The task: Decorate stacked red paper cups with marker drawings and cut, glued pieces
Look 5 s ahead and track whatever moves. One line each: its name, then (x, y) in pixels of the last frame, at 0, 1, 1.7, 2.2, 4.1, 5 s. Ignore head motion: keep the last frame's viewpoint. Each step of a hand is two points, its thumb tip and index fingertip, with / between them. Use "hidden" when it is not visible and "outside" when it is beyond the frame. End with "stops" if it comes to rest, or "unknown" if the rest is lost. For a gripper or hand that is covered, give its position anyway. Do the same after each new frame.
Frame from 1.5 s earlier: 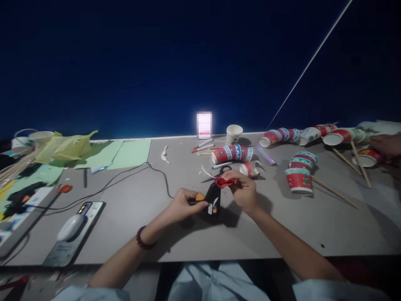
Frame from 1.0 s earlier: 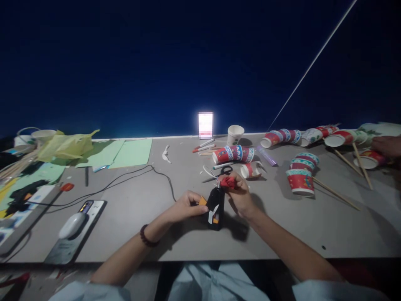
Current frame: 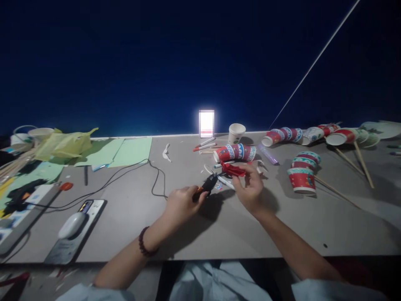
black hot glue gun: (206, 186) (205, 187) (208, 193) (211, 199) (200, 176) (239, 185)
red paper cutout: (232, 170) (215, 179) (217, 184) (225, 186) (182, 160) (183, 158)
left hand: (204, 193)/(200, 193) (203, 190)/(197, 193) (205, 196)/(200, 196) (208, 202)/(203, 206) (196, 183)/(198, 181) (226, 197)/(227, 196)
right hand: (234, 175)/(238, 167) (223, 186)/(215, 178) (232, 188)/(218, 181) (235, 187)/(224, 184) (183, 155)/(186, 151) (231, 189)/(224, 179)

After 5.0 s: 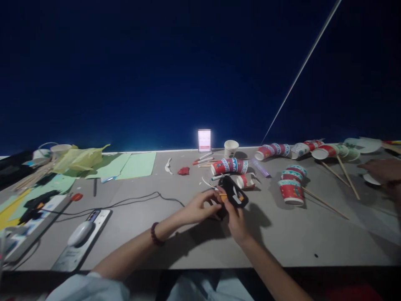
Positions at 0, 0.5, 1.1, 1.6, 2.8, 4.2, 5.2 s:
black hot glue gun: (231, 194) (271, 218) (258, 208) (232, 153) (219, 162) (218, 163) (215, 165)
red cup stack with blue patterned rims: (230, 166) (229, 165) (221, 144) (187, 154) (194, 154) (195, 153) (192, 153)
left hand: (220, 205)/(221, 204) (220, 171)/(216, 162) (202, 144)/(198, 136) (180, 134)/(193, 135) (189, 137)/(197, 134) (192, 137)/(196, 134) (189, 136)/(192, 133)
right hand: (224, 198)/(219, 190) (257, 217)/(255, 208) (250, 210)/(245, 207) (224, 159)/(222, 163) (211, 171)/(216, 182) (211, 171)/(214, 180) (209, 174)/(214, 185)

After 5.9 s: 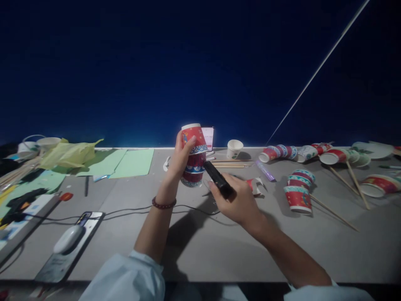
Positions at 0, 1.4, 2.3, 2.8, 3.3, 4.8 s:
black hot glue gun: (219, 181) (175, 193) (182, 201) stops
red cup stack with blue patterned rims: (194, 155) (169, 146) (191, 156) (200, 162) (199, 161) (201, 158)
small blue patterned paper piece: hidden hidden hidden hidden (227, 234) (214, 157)
left hand: (193, 137)/(191, 131) (150, 123)/(168, 124) (190, 136)/(194, 137) (206, 142)/(205, 147) (204, 141)/(203, 144) (199, 140)/(198, 138)
right hand: (213, 184)/(218, 189) (177, 192)/(182, 187) (219, 202)/(217, 202) (220, 204)/(218, 202) (235, 245)/(220, 241) (216, 157)/(218, 155)

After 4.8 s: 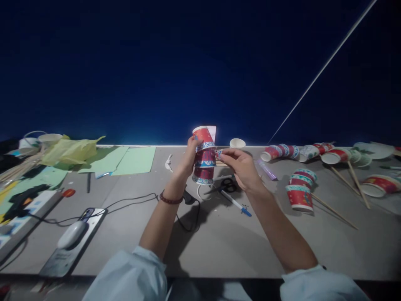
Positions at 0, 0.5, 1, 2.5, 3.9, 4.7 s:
red cup stack with blue patterned rims: (204, 156) (207, 154) (207, 154) (209, 155) (209, 154) (211, 161)
small blue patterned paper piece: (218, 155) (222, 153) (221, 153) (223, 155) (223, 156) (221, 164)
left hand: (203, 138)/(202, 136) (206, 139)/(199, 131) (206, 139)/(199, 131) (211, 140)/(201, 129) (205, 139)/(203, 133) (196, 139)/(218, 144)
right hand: (220, 155)/(222, 153) (223, 154)/(225, 153) (222, 155)/(225, 153) (224, 154)/(226, 157) (227, 153)/(229, 155) (226, 170)/(223, 168)

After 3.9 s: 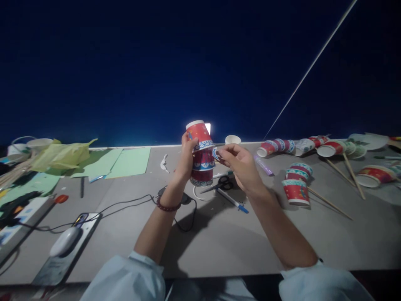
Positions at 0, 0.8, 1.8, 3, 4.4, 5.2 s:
small blue patterned paper piece: (216, 154) (212, 162) (217, 155) (220, 155) stops
left hand: (196, 137)/(195, 131) (187, 138)/(210, 142) (198, 141)/(189, 126) (206, 143)/(191, 124) (204, 141)/(188, 125) (208, 143)/(190, 125)
right hand: (219, 150)/(221, 152) (217, 168)/(214, 166) (219, 158)/(218, 159) (222, 158)/(221, 163) (219, 156)/(220, 159) (222, 157)/(223, 161)

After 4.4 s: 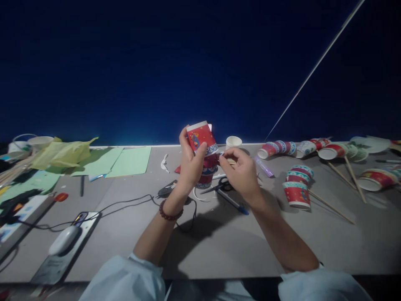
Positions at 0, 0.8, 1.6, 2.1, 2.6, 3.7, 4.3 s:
small blue patterned paper piece: (221, 156) (222, 156) (222, 157) (213, 162) (214, 162) (222, 159) (213, 142)
left hand: (206, 142)/(190, 125) (209, 144)/(191, 125) (202, 141)/(194, 127) (198, 140)/(204, 131) (198, 140)/(200, 130) (207, 143)/(194, 126) (197, 136)/(189, 135)
right hand: (221, 157)/(222, 160) (224, 158)/(224, 163) (225, 155)/(224, 157) (230, 162)/(227, 163) (226, 166)/(224, 164) (223, 162)/(223, 165) (220, 152)/(224, 144)

